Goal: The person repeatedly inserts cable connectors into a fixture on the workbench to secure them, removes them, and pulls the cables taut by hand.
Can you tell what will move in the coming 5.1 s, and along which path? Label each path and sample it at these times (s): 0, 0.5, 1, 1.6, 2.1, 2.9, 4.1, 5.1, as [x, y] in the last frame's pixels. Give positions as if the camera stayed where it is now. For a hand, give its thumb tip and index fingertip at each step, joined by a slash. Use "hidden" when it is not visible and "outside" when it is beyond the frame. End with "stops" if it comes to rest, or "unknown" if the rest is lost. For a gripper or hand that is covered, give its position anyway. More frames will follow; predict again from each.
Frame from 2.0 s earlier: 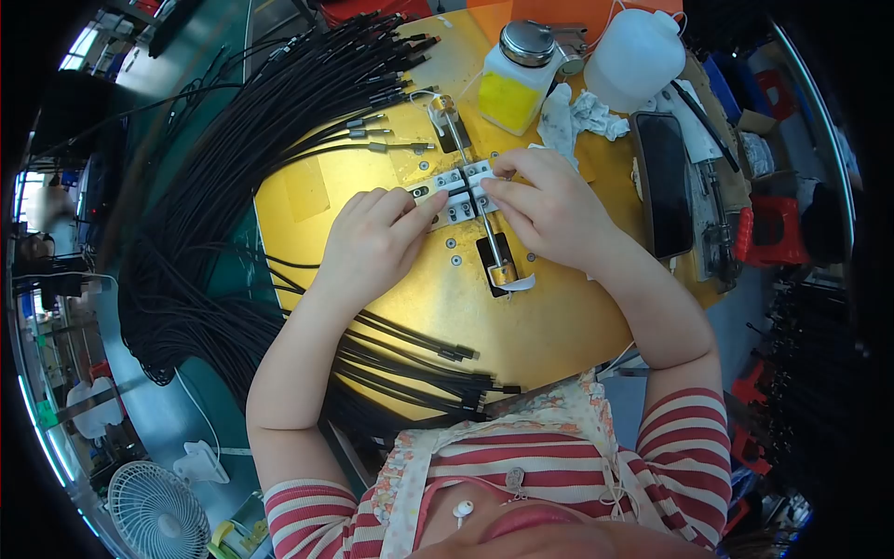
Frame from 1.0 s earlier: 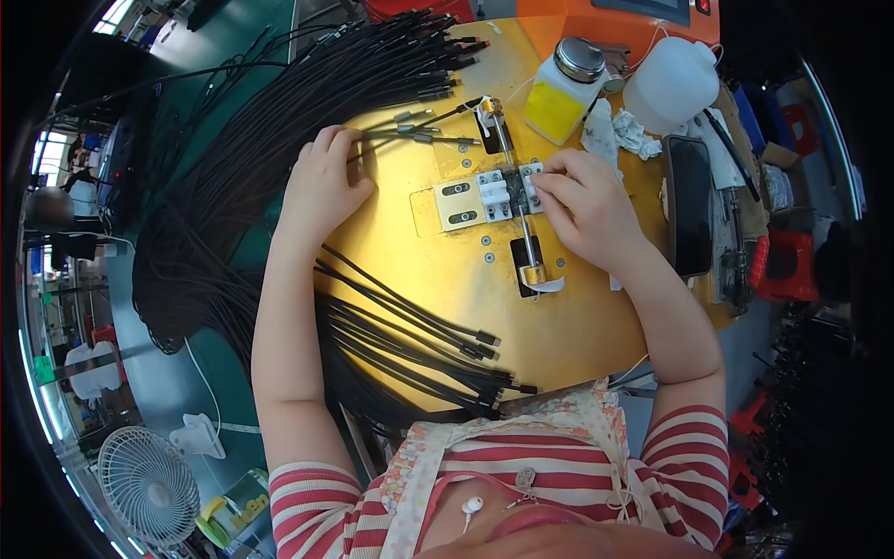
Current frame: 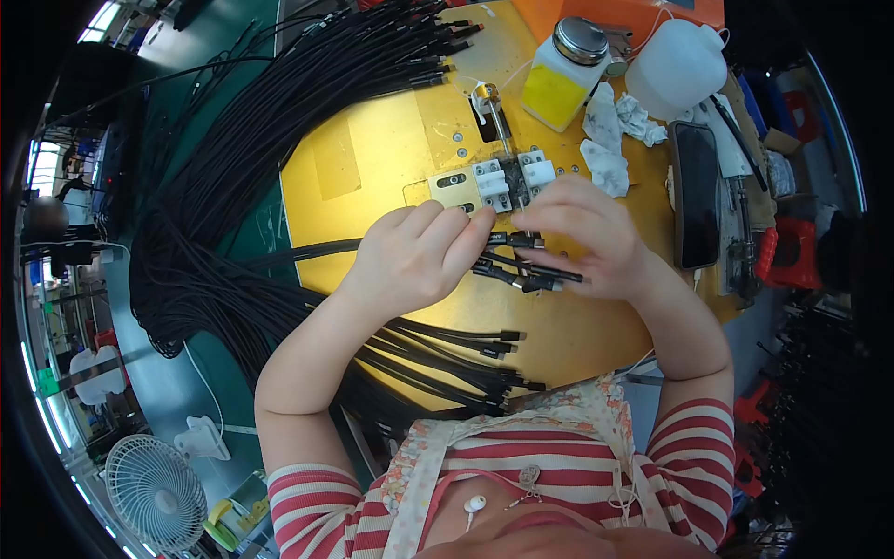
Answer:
small bunch of black cables: [478, 254] [472, 260] [464, 242] [463, 233] [461, 234] [455, 230] [466, 228] [487, 276]
left hand: [458, 243]/[487, 209] [474, 257]/[489, 225] [452, 223]/[500, 188] [443, 216]/[491, 182] [443, 220]/[493, 182] [433, 226]/[493, 183] [467, 217]/[490, 184] [470, 293]/[469, 269]
right hand: [525, 245]/[522, 227] [532, 260]/[522, 249] [544, 191]/[540, 180] [537, 187]/[536, 177] [553, 244]/[546, 225] [536, 187]/[537, 182] [529, 237]/[515, 224] [521, 280]/[516, 272]

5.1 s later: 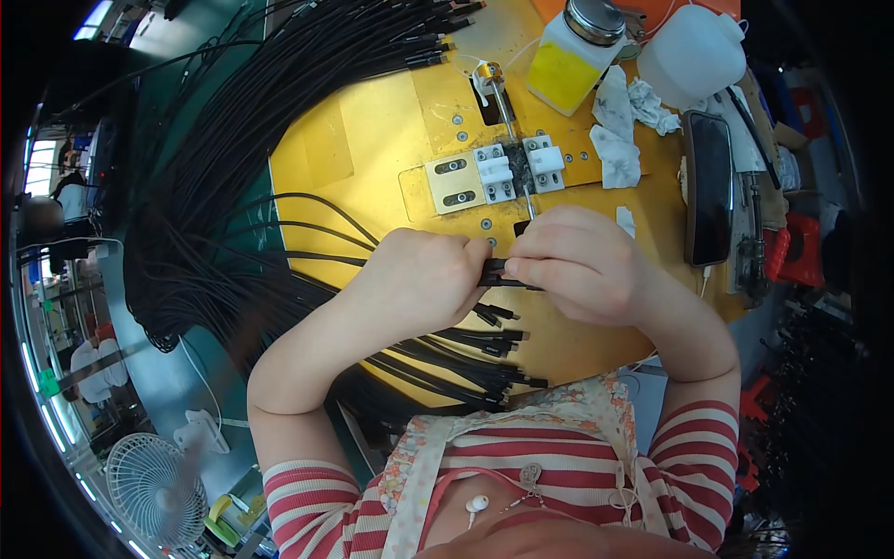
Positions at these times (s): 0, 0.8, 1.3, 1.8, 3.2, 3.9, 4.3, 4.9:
small bunch of black cables: [489, 273] [464, 221] [461, 224] [472, 207] [470, 219] [469, 219] [449, 215] hidden
left hand: [470, 288]/[470, 262] [444, 207]/[492, 164] [449, 210]/[494, 167] [452, 208]/[488, 170] [462, 203]/[494, 166] [457, 202]/[494, 167] [452, 188]/[454, 171] [316, 135]/[304, 103]
right hand: [526, 277]/[521, 270] [537, 170]/[537, 162] [547, 190]/[535, 173] [551, 225]/[552, 212] [545, 177]/[545, 170] [553, 192]/[543, 165] [557, 191]/[551, 166] [558, 190]/[556, 172]

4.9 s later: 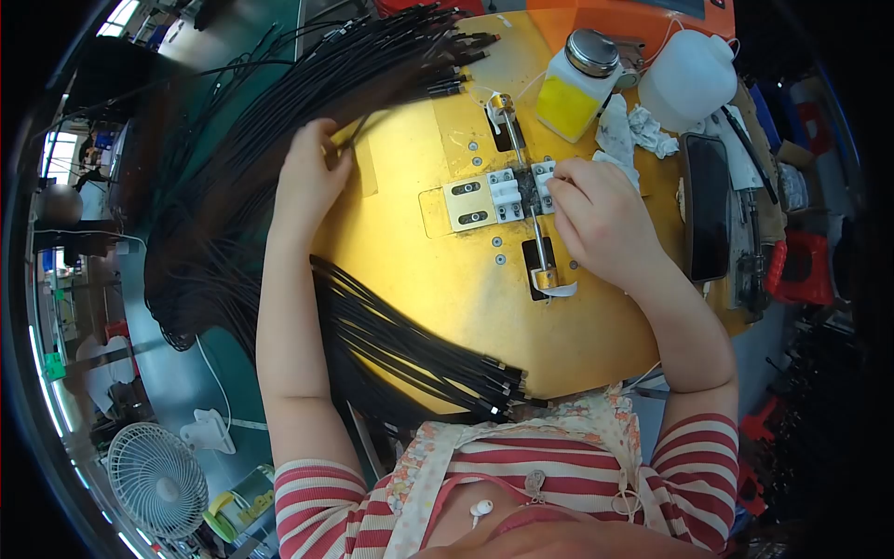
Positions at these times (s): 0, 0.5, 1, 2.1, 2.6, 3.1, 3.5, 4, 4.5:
small bunch of black cables: [342, 136] [248, 143] [472, 250] [486, 251] [479, 231] [480, 232] [484, 230] [486, 254] [474, 229]
left hand: [344, 154]/[333, 124] [262, 123]/[256, 136] [479, 222]/[473, 210] [482, 249]/[509, 209] [463, 222]/[506, 192] [467, 225]/[506, 191] [468, 225]/[507, 191] [492, 253]/[499, 230] [460, 224]/[508, 191]
right hand: [561, 210]/[559, 194] [561, 208]/[562, 196] [543, 272]/[540, 243] [549, 238]/[542, 229] [550, 196]/[546, 186] [556, 206]/[550, 190] [548, 231]/[549, 219] [547, 238]/[554, 232] [547, 189]/[547, 184]

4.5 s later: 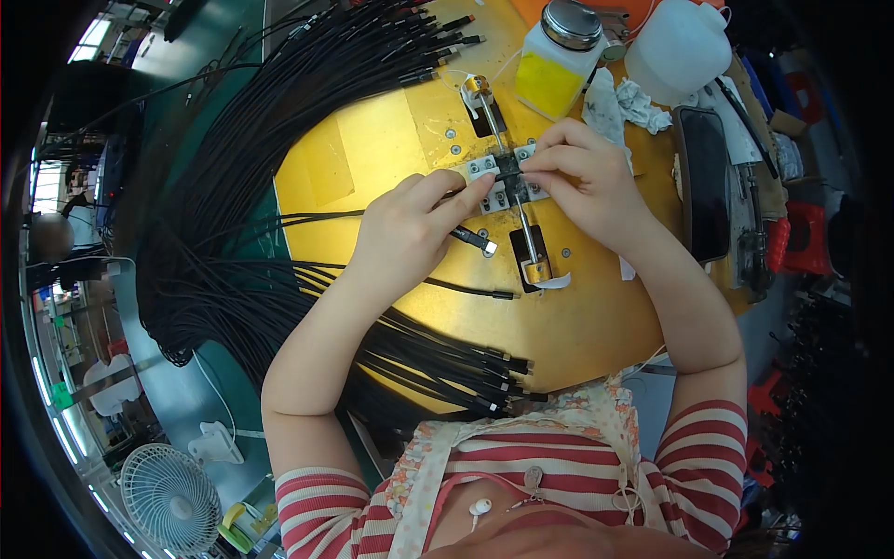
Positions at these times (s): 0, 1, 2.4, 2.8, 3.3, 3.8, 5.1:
small bunch of black cables: [455, 224] [472, 222] [459, 190] [458, 188] hidden hidden hidden
large bundle of black cables: [405, 358] [405, 358] [405, 358] [405, 358] [385, 379] [394, 421] hidden
left hand: [441, 219]/[489, 180] [453, 223]/[490, 179] [444, 218]/[486, 180] [450, 219]/[483, 183] [446, 330]/[431, 279] [394, 405]/[419, 387] [256, 71]/[241, 85]
right hand: [532, 175]/[531, 170] [532, 241]/[525, 227] [539, 187]/[537, 175] [546, 201]/[532, 179] [544, 183]/[540, 175] stops

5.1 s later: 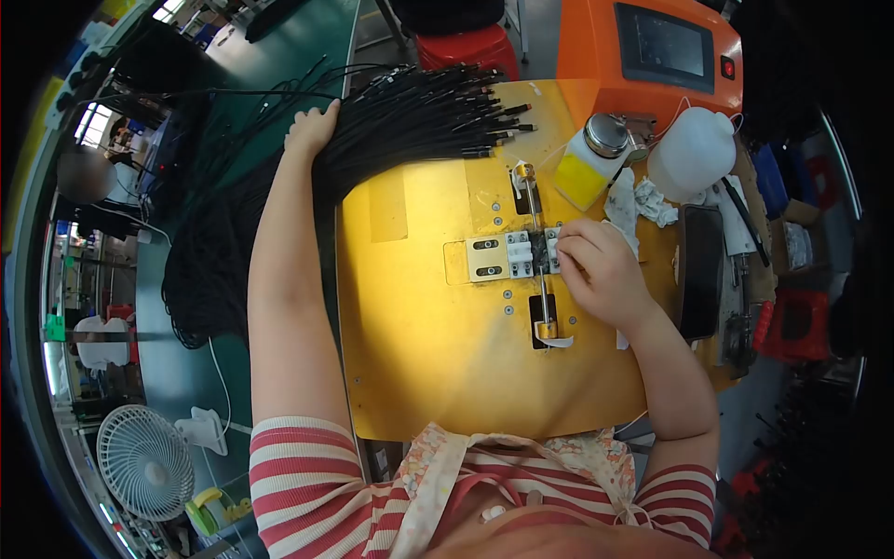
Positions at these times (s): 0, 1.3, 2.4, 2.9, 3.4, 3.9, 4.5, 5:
small bunch of black cables: [328, 119] [444, 220] [492, 303] [493, 293] stops
left hand: [335, 104]/[316, 111] [434, 223]/[439, 196] [500, 283]/[512, 261] [481, 277]/[518, 251] [487, 280]/[519, 251] [489, 273]/[515, 249] [476, 277]/[521, 250] [502, 278]/[520, 253]
right hand: [563, 256]/[565, 251] [563, 253]/[562, 240] [553, 273]/[549, 262] [556, 255]/[556, 248] [542, 287]/[540, 278] [556, 267]/[555, 257] [555, 252]/[553, 247] [555, 265]/[555, 254]

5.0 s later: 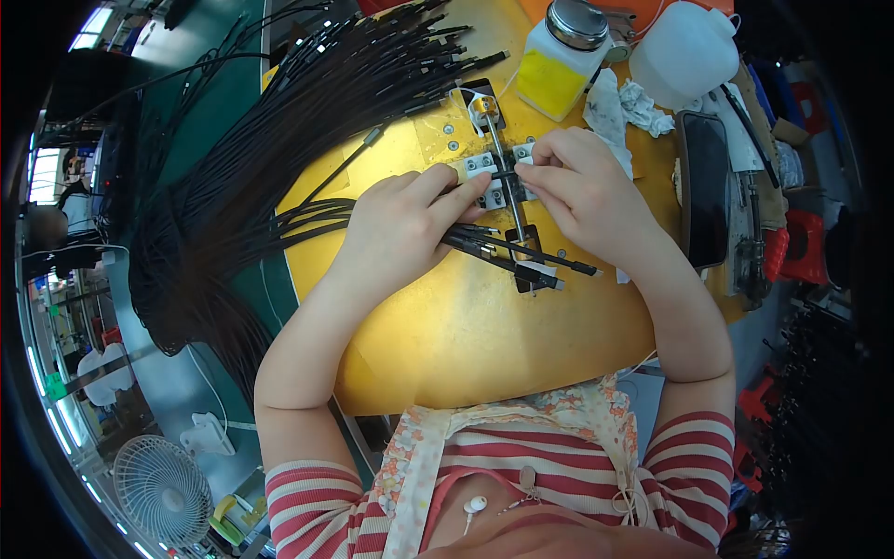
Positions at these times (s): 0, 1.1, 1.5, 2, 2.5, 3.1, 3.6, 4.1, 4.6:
small bunch of black cables: [458, 235] [450, 256] [456, 237] [456, 237] [457, 241] [457, 237] [457, 236] [458, 236] [447, 251]
left hand: [468, 215]/[484, 182] [427, 247]/[485, 189] [437, 215]/[484, 176] [453, 218]/[487, 179] [440, 221]/[481, 180] [428, 222]/[485, 175] [437, 219]/[485, 175] [434, 220]/[486, 176] [419, 255]/[480, 202]
right hand: [532, 191]/[530, 177] [528, 193]/[529, 184] [524, 179]/[528, 172] [525, 209]/[525, 195] [534, 206]/[529, 195] [523, 176]/[525, 168] [536, 184]/[531, 173] [554, 251]/[548, 220] [533, 202]/[531, 191]

